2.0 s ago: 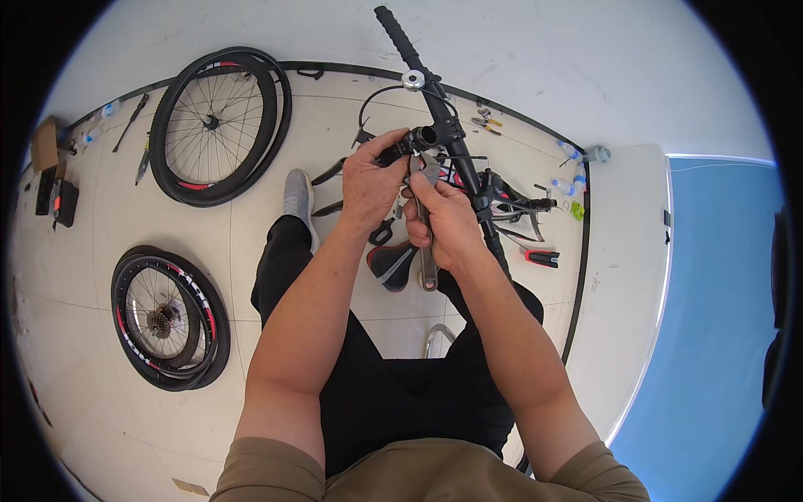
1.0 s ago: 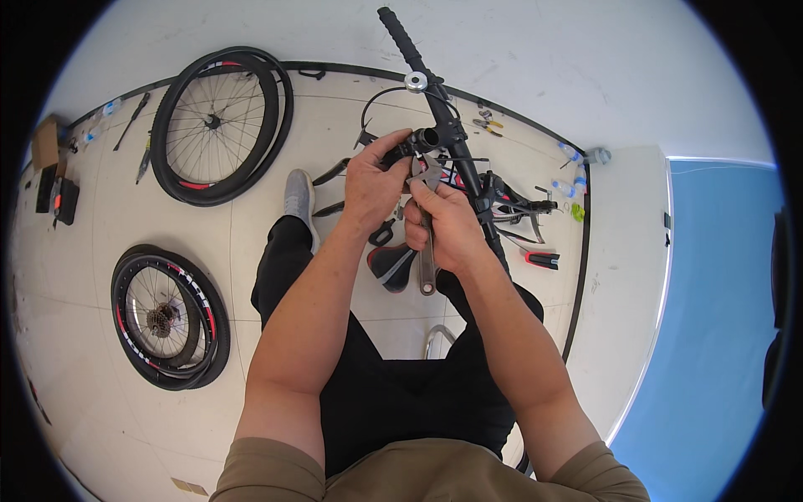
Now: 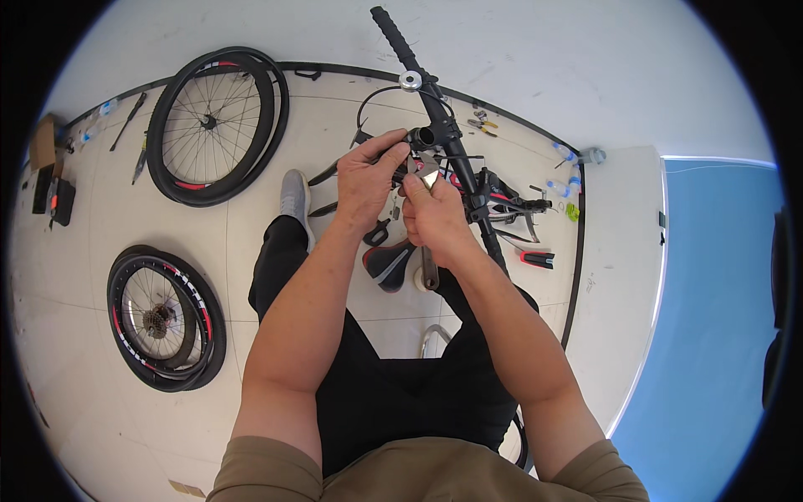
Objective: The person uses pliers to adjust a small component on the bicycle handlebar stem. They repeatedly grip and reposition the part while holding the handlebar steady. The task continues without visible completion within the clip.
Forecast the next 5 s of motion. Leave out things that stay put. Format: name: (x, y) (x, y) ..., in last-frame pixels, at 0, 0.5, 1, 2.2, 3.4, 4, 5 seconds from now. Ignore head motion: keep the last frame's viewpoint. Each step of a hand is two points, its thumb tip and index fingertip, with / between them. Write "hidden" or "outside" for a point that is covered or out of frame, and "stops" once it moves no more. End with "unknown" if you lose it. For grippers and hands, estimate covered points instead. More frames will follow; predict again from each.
adjustable wrench: (427, 215) (431, 210) (428, 200) (432, 205) (454, 192) (420, 190) (428, 207)
black and red bicycle frame with handlebar: (452, 144) (453, 143) (452, 144) (448, 139) (440, 124) (442, 127) (434, 142)
left hand: (405, 147)/(405, 133) (409, 149)/(408, 133) (407, 149)/(406, 133) (409, 156)/(406, 139) (424, 168)/(400, 145) (403, 164)/(397, 138) (407, 122)/(402, 123)
right hand: (408, 175)/(406, 193) (407, 178)/(406, 184) (410, 180)/(417, 172) (420, 186)/(419, 179) (443, 184)/(441, 188) (412, 184)/(409, 172) (410, 188)/(413, 205)

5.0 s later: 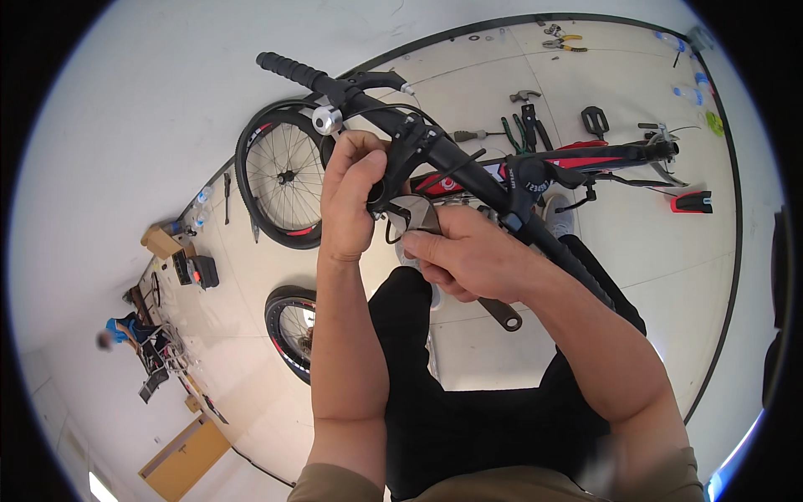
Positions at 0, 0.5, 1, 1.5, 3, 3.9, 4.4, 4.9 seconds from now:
left hand: (374, 155)/(382, 150) (372, 153)/(385, 150) (374, 150)/(395, 135) (375, 150)/(395, 135) (395, 149)/(404, 131) stops
right hand: (409, 243)/(426, 260) (405, 247)/(422, 268) (404, 249)/(422, 265) (403, 249)/(418, 264) (420, 239)/(404, 250) (415, 235)/(407, 243) stops

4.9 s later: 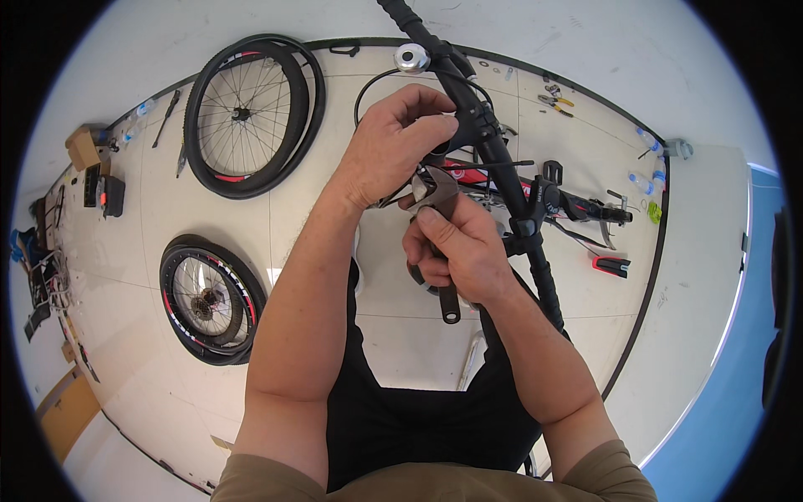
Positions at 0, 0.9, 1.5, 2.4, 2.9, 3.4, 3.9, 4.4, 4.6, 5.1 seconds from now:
adjustable wrench: (440, 240) (440, 239) (445, 235) (437, 228) (445, 225) (448, 216) stops
right hand: (426, 209)/(413, 211) (435, 199)/(417, 213) (418, 208)/(419, 210) (440, 205)/(420, 207) (451, 196)/(431, 205) (439, 213)/(439, 197) (437, 216)/(446, 191) (439, 211)/(446, 188) (441, 209)/(441, 197) (442, 204)/(444, 204)

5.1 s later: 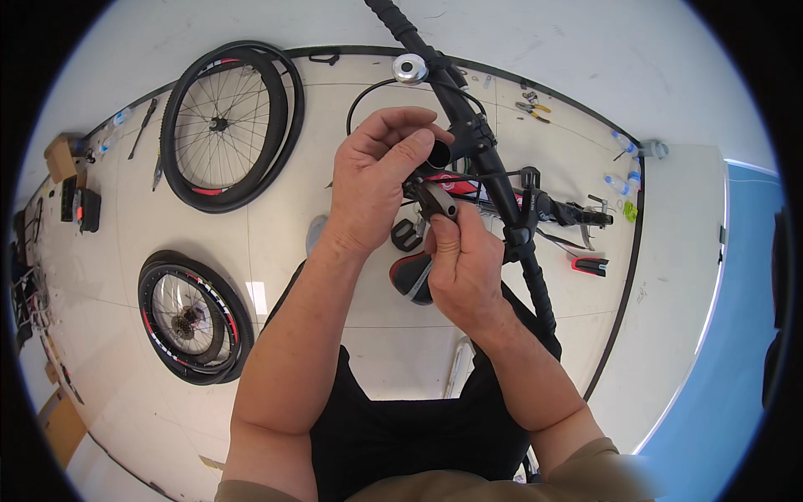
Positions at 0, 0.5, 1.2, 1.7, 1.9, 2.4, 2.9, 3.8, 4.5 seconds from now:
adjustable wrench: (442, 222) (447, 258) (445, 231) stops
right hand: (436, 217)/(436, 217) (457, 199)/(418, 234) (449, 213)/(433, 237) (432, 226)/(438, 199) (431, 226)/(436, 201) (431, 226)/(437, 201) (423, 232)/(436, 196) (427, 230)/(435, 198) (432, 216)/(417, 216)

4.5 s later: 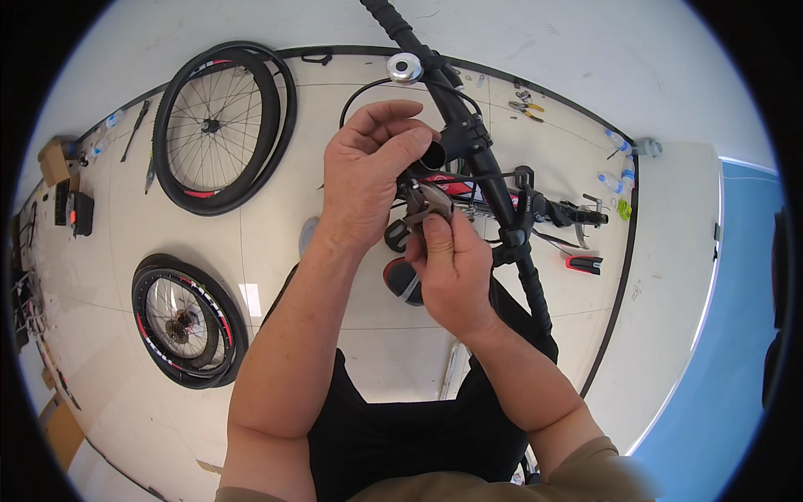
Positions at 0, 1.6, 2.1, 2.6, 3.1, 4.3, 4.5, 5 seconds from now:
right hand: (426, 217)/(411, 218) (433, 222)/(419, 220) (432, 224)/(427, 200) (432, 220)/(420, 208) (440, 211)/(416, 229) (428, 228)/(427, 201) (428, 230)/(430, 199) (424, 234)/(437, 192)

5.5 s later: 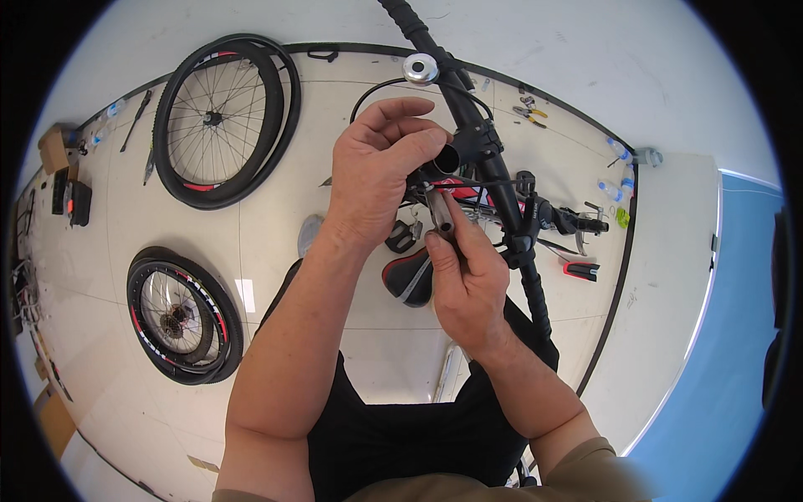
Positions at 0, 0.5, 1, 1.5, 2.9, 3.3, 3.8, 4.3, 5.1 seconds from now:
adjustable wrench: (444, 228) (448, 228) (443, 227) (447, 228) (446, 262) (446, 258) (449, 235) (448, 228) (449, 227)
left hand: (435, 133)/(429, 106) (435, 132)/(428, 106) (436, 133)/(430, 107) (435, 132)/(428, 105) (405, 116)/(422, 104) (441, 141)/(445, 110) (442, 141)/(443, 109) unknown
right hand: (434, 237)/(445, 194) (439, 234)/(447, 193) (434, 232)/(445, 191) (440, 224)/(434, 205) (460, 210)/(412, 231) (458, 211)/(411, 231) (447, 230)/(428, 232) (435, 232)/(440, 199) (434, 232)/(437, 200)

